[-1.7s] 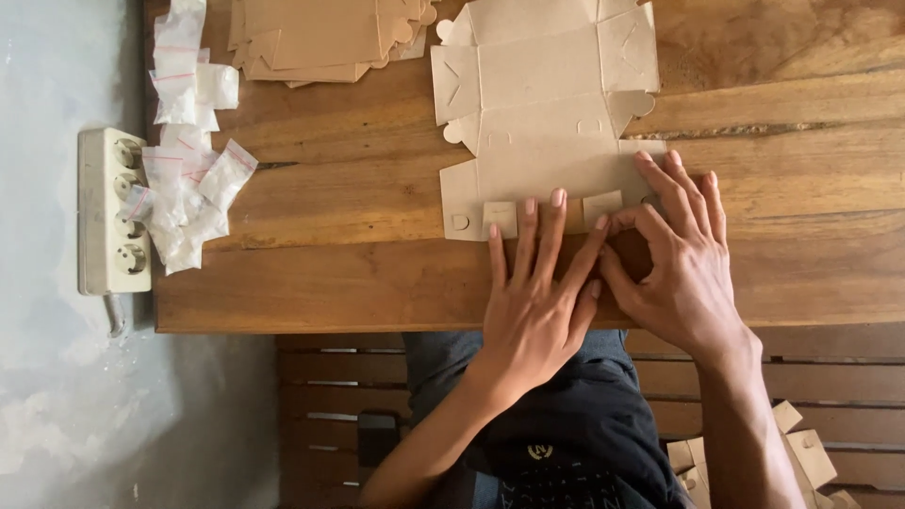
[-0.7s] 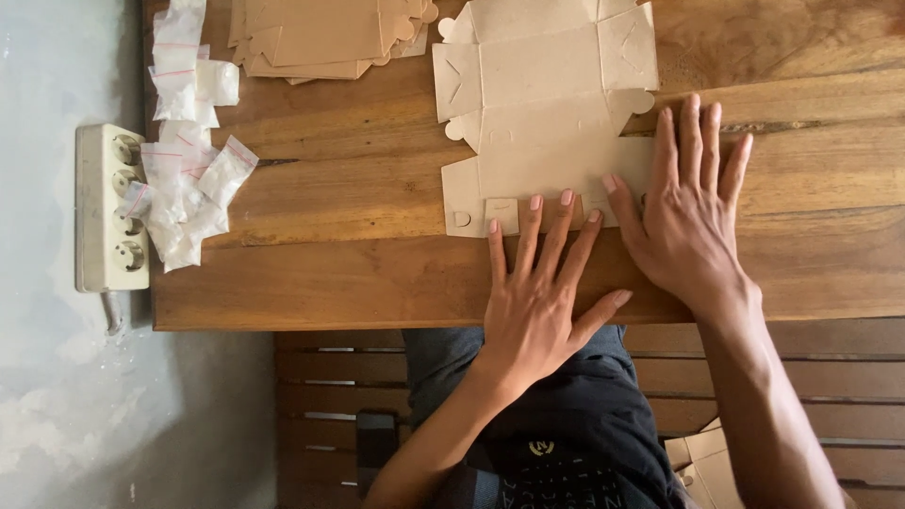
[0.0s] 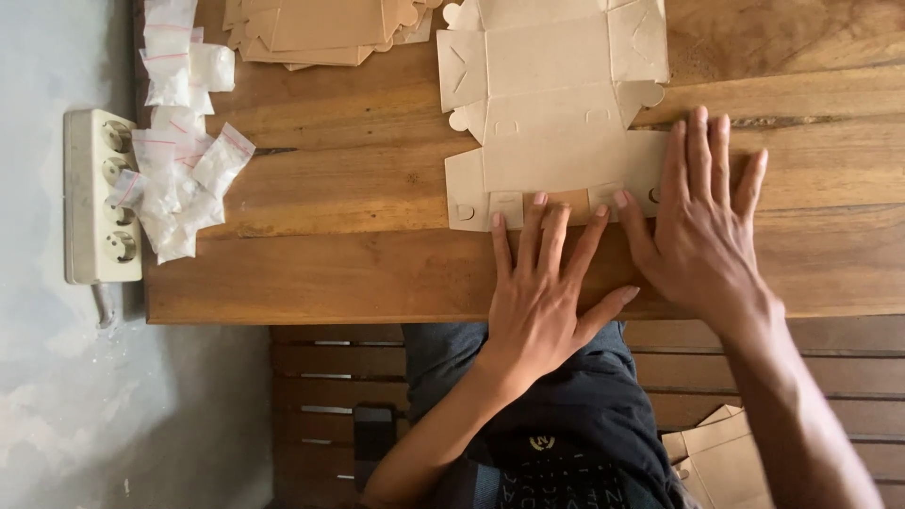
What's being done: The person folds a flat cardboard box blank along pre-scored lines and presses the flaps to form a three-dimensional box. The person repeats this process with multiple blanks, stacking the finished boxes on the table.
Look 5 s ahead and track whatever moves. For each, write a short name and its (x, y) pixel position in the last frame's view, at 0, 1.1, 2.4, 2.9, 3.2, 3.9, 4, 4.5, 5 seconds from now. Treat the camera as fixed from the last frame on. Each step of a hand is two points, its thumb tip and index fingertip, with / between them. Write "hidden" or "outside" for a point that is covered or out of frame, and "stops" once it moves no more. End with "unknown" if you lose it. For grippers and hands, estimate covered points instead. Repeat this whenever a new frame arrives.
left hand: (635, 296)/(603, 209) (634, 290)/(602, 209) (622, 296)/(593, 218) (624, 296)/(594, 220) (624, 297)/(594, 216) (479, 254)/(493, 246) (481, 249)/(486, 248) (485, 229)/(416, 173) (485, 195)/(418, 142)
right hand: (622, 197)/(680, 119) (619, 155)/(692, 78) (617, 220)/(706, 141) (606, 176)/(706, 96) (614, 226)/(705, 146) (523, 241)/(518, 178) (520, 246)/(501, 188) (514, 248)/(497, 206) (518, 248)/(498, 206)

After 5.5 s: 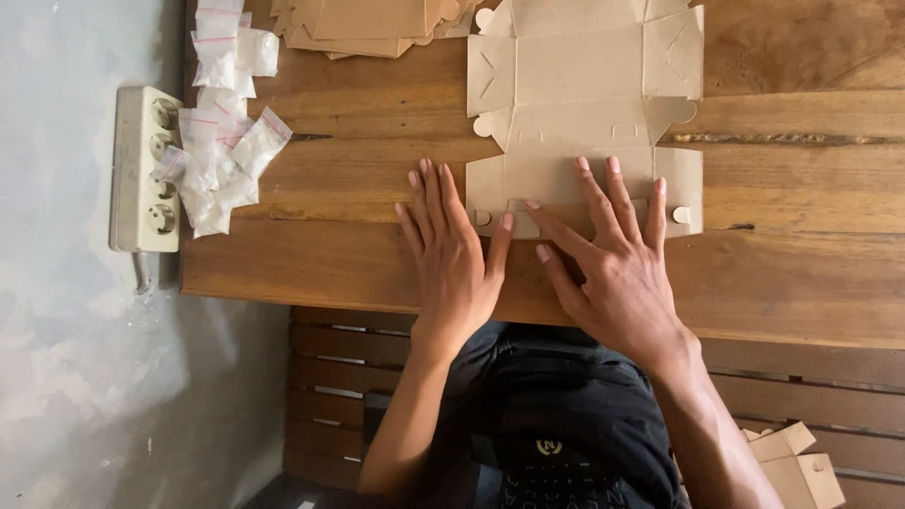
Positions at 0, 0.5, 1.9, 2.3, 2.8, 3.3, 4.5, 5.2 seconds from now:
left hand: (511, 218)/(442, 165) (515, 206)/(448, 152) (516, 219)/(442, 166) (518, 182)/(436, 129) (512, 233)/(443, 176) (520, 184)/(450, 128) (538, 247)/(556, 211) (651, 252)/(628, 157)
right hand: (541, 249)/(525, 205) (542, 249)/(526, 207) (542, 250)/(526, 206) (541, 250)/(525, 207) (541, 249)/(527, 205) (543, 250)/(527, 206) (705, 218)/(722, 190) (695, 191)/(701, 148)

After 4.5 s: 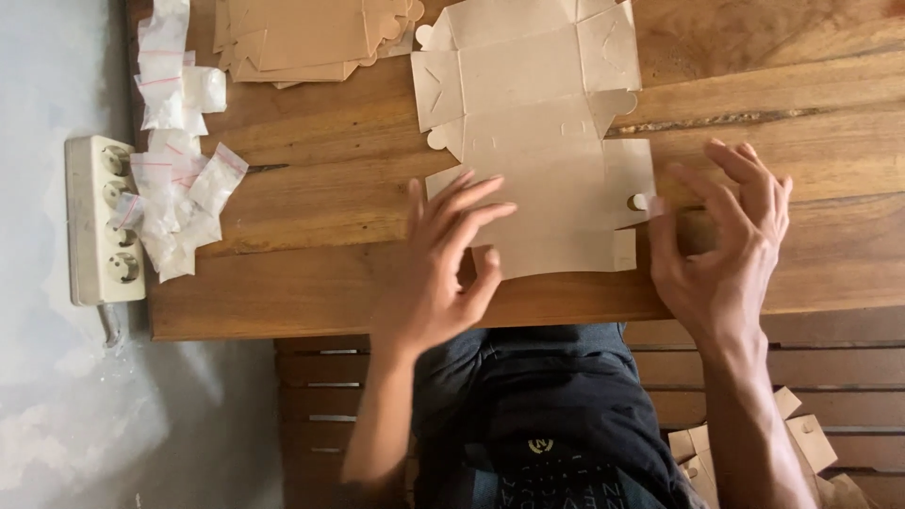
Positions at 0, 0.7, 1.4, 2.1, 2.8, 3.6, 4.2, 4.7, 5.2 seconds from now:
die-cut cardboard box blank: (530, 130) (532, 113) (531, 112) (530, 119) (528, 133) stops
left hand: (499, 251)/(513, 214) (611, 242)/(577, 153) (621, 255)/(559, 147) (630, 294)/(563, 149) (625, 315)/(574, 182) (609, 284)/(577, 226) (612, 285)/(574, 226) (609, 281)/(577, 220) (612, 284)/(575, 213)
right hand: (657, 203)/(668, 175) (645, 179)/(644, 137) (639, 167)/(637, 128) (596, 197)/(583, 170) (605, 233)/(694, 159) (595, 201)/(677, 123) (582, 148)/(673, 72) (593, 224)/(670, 144) (583, 153)/(669, 75)

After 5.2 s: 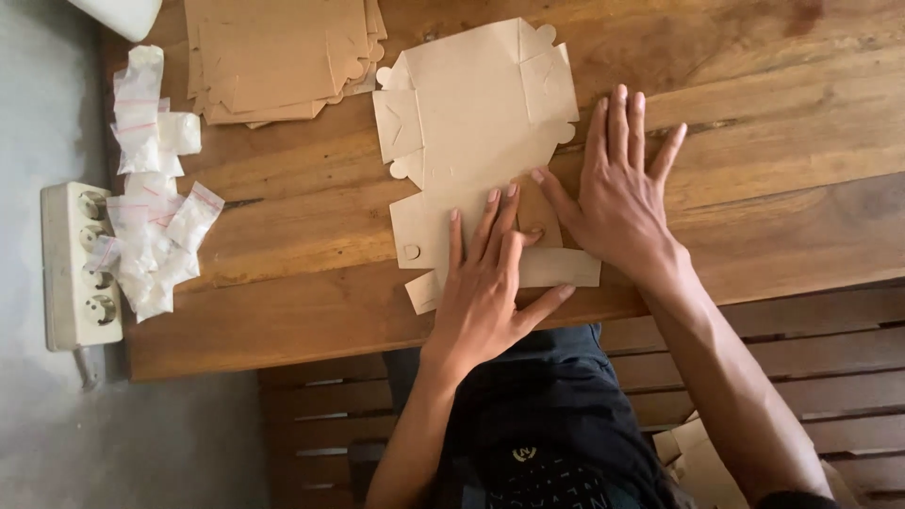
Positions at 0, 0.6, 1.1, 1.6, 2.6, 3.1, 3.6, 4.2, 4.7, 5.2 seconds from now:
left hand: (574, 289)/(535, 225) (571, 287)/(542, 231) (561, 278)/(540, 237) (433, 255)/(366, 201) (422, 268)/(388, 205) (429, 250)/(397, 193) (434, 257)/(431, 219) (432, 212)/(353, 167) (430, 201)/(353, 158) (438, 240)/(358, 198)
right hand: (537, 171)/(606, 98) (557, 252)/(609, 172) (539, 161)/(600, 90) (551, 237)/(594, 166) (532, 233)/(489, 175) (478, 231)/(488, 168) (456, 246)/(445, 179) (456, 249)/(443, 190) stops

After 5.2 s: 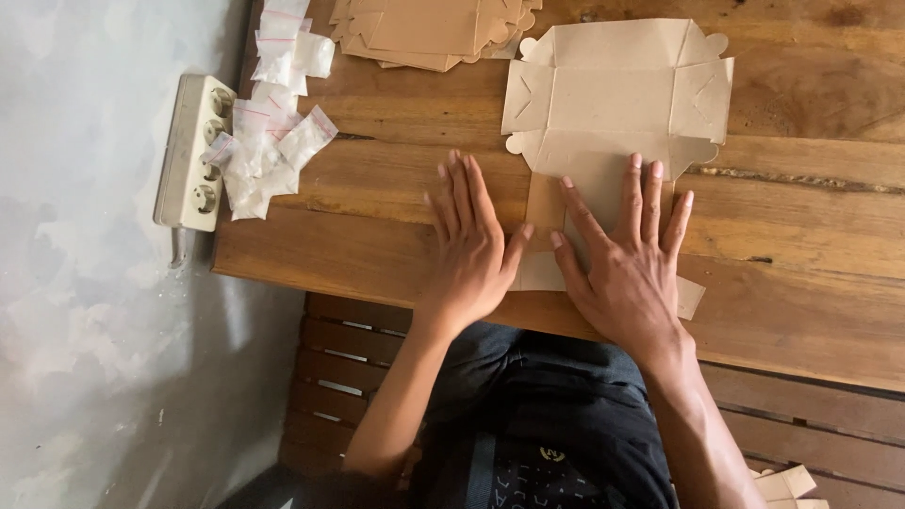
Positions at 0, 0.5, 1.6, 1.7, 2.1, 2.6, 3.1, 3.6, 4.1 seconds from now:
left hand: (534, 226)/(471, 161) (539, 164)/(483, 106) (540, 168)/(482, 119) (539, 187)/(483, 132) (528, 237)/(477, 182) (536, 175)/(484, 123) (525, 237)/(471, 182) (535, 178)/(483, 124) (527, 239)/(477, 185)

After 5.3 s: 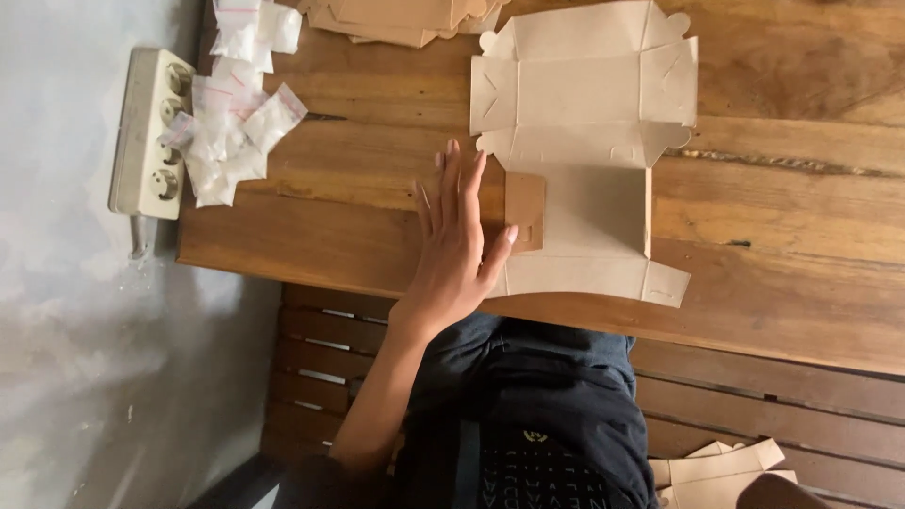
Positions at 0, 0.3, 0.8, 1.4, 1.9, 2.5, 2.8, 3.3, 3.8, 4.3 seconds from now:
die-cut cardboard box blank: (580, 153) (582, 156) (595, 143) (594, 142) (607, 200) (578, 208) (577, 216) (574, 217) stops
left hand: (513, 228)/(483, 151) (519, 228)/(486, 149) (531, 189)/(489, 104) (518, 206)/(492, 131) (479, 200)/(454, 195) (497, 154)/(502, 144) (500, 162)/(487, 168) (608, 226)/(599, 126) (612, 202)/(611, 154) (605, 198)/(615, 149)

